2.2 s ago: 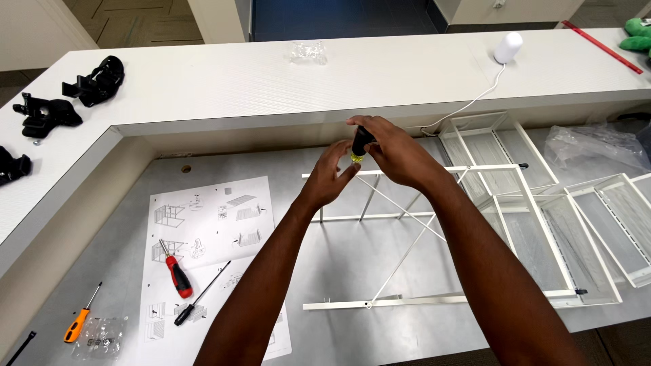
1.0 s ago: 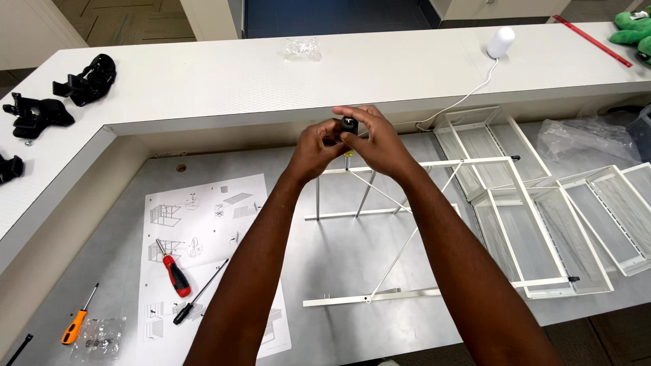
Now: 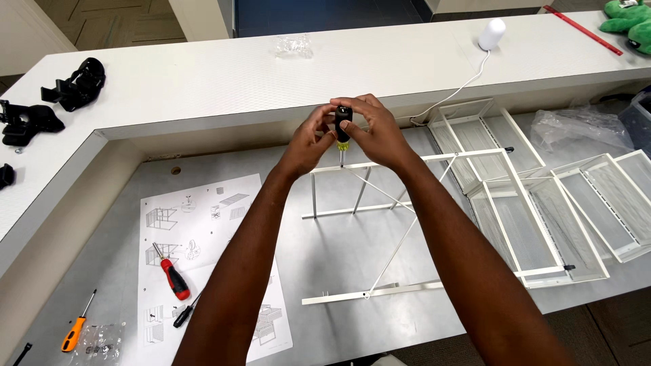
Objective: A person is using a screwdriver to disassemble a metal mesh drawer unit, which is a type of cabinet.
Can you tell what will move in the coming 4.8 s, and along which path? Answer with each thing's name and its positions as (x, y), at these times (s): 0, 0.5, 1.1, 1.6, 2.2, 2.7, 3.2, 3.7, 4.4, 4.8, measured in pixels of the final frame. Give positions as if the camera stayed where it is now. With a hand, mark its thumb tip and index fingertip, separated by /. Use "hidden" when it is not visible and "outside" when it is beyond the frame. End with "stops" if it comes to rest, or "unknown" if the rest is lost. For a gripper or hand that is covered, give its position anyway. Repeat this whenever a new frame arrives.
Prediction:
black and yellow screwdriver: (344, 130) (346, 128) (346, 129) (326, 127) (345, 125) (339, 126) (344, 127) stops
left hand: (336, 133)/(339, 109) (350, 135)/(347, 111) (345, 134)/(348, 109) (341, 134)/(329, 126) (350, 141)/(341, 129) (355, 137)/(347, 117) (357, 140)/(354, 121) (358, 142)/(356, 122) (338, 134)/(344, 119) (350, 139)/(344, 124)
right hand: (341, 123)/(332, 100) (344, 122)/(340, 95) (354, 120)/(331, 106) (319, 135)/(342, 111) (327, 122)/(340, 104) (325, 127)/(331, 107) (333, 123)/(341, 103) (336, 125)/(354, 96) (349, 121)/(355, 102) (338, 128)/(355, 106)

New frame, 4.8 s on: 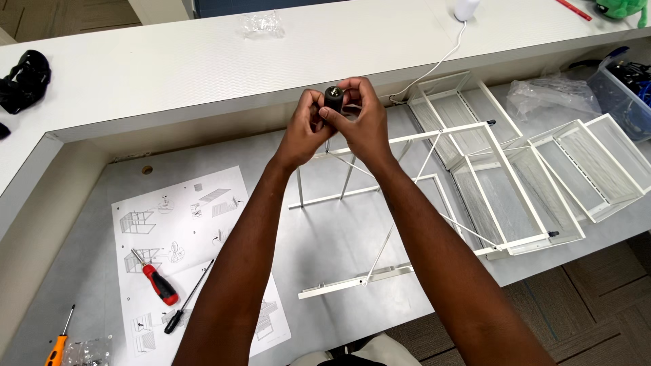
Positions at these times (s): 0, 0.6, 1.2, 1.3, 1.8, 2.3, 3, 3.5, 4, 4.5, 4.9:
left hand: (335, 122)/(327, 106) (331, 121)/(336, 97) (343, 118)/(343, 104) (341, 120)/(339, 101) (338, 120)/(341, 98) (334, 117)/(336, 94) (341, 120)/(346, 99) (337, 123)/(343, 100) (338, 126)/(341, 106) stops
right hand: (322, 110)/(338, 85) (331, 108)/(336, 79) (324, 107)/(332, 85) (326, 110)/(334, 84) (326, 106)/(331, 90) (336, 100)/(337, 84) (332, 107)/(343, 79) (337, 105)/(338, 78) (330, 108)/(340, 84) stops

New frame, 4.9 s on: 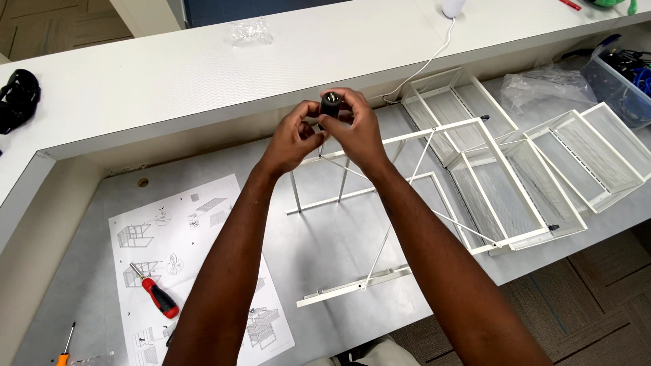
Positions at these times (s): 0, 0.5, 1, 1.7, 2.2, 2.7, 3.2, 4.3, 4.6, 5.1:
black and yellow screwdriver: (329, 114) (323, 115) (323, 114) (329, 116) (337, 118) (361, 131) (365, 145) (361, 152) (367, 157) (396, 195)
small dark screw: (320, 157) (320, 157) (320, 157) (320, 156) (320, 155) (315, 143) hidden hidden hidden hidden
left hand: (327, 134)/(329, 111) (327, 135)/(328, 111) (330, 127)/(334, 108) (329, 134)/(322, 117) (318, 158)/(322, 148) (319, 158)/(320, 152) (321, 156)/(322, 153) (261, 189)/(257, 187) (235, 284)/(234, 280) (236, 302)/(237, 300)
right hand: (319, 118)/(322, 91) (310, 122)/(320, 98) (315, 121)/(327, 97) (314, 122)/(325, 101) (330, 117)/(338, 91) (371, 122)/(386, 114) (381, 150)/(395, 149) (378, 157)/(391, 154) (386, 164)/(399, 161) (422, 209)/(432, 206)

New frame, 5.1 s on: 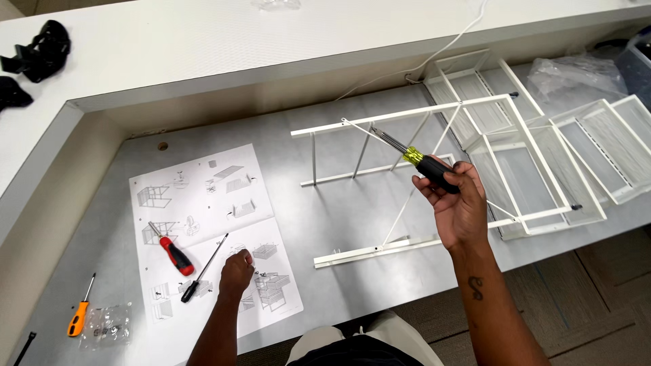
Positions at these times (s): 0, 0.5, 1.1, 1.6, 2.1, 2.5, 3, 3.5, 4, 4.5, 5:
black and yellow screwdriver: (419, 161) (471, 207) (646, 253) (643, 234) (587, 129) (529, 81) (522, 74) (507, 56) (501, 52) (508, 52) (507, 49)
white X-shaped cross brace: (427, 171) (427, 171) (427, 171) (427, 171) (409, 169) (421, 169) (429, 165) (444, 164) stops
left hand: (249, 266)/(250, 264) (254, 245)/(253, 240) (439, 210)/(437, 201) (460, 162)/(458, 148) (460, 117)/(462, 101) (464, 114)/(465, 98) (464, 112)/(465, 97) (510, 62)/(512, 46) (498, 66)/(495, 56) (507, 67)/(521, 50) (515, 64)/(509, 42)
right hand: (446, 175)/(456, 173) (500, 228)/(506, 227) outside outside (631, 133)/(621, 129) (547, 68)/(549, 64) (531, 63)/(535, 58) (507, 53)/(515, 25) (507, 52)/(501, 25) (485, 58)/(509, 4) (497, 48)/(504, 26)

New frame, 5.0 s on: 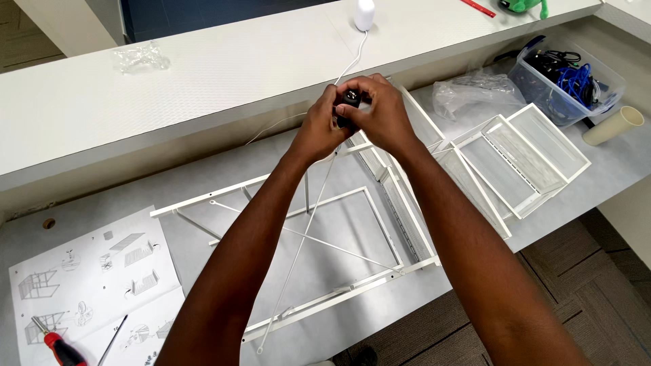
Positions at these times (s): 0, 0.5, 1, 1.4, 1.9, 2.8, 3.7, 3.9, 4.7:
left hand: (358, 123)/(348, 103) (345, 115)/(360, 89) (344, 118)/(355, 96) (341, 124)/(354, 95) (346, 125)/(354, 104) (351, 125)/(357, 103) (352, 129)/(359, 104) (350, 129)/(352, 105) (340, 123)/(351, 102)
right hand: (337, 110)/(338, 88) (357, 103)/(344, 86) (356, 102)/(348, 80) (353, 100)/(342, 81) (347, 103)/(340, 77) (335, 109)/(334, 84) (342, 110)/(350, 82) (336, 111)/(347, 86) (346, 107)/(354, 84)

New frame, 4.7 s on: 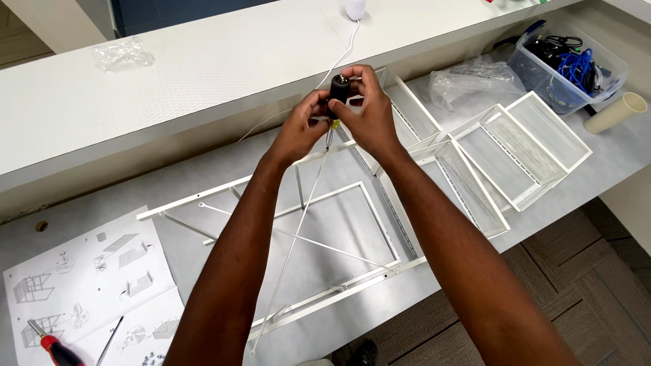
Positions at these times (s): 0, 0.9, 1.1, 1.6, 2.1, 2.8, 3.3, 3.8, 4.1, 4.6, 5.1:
black and yellow screwdriver: (337, 104) (335, 109) (332, 110) (349, 108) (407, 135) (371, 275) (315, 335) (278, 353) (278, 353) (287, 349) (352, 336)
left hand: (330, 120)/(340, 97) (324, 149)/(328, 134) (332, 154)/(327, 150) (329, 148)/(322, 148) (326, 147)/(324, 147) (148, 359)/(137, 355) outside outside outside (130, 363)/(131, 361) (195, 316)/(201, 310)
right hand: (334, 103)/(342, 78) (338, 111)/(331, 78) (328, 113)/(329, 90) (351, 101)/(355, 84) (419, 130)/(422, 111) (404, 279)/(401, 255) (347, 348)/(347, 311) outside/(307, 338) outside/(310, 342) outside/(319, 336) outside/(378, 344)

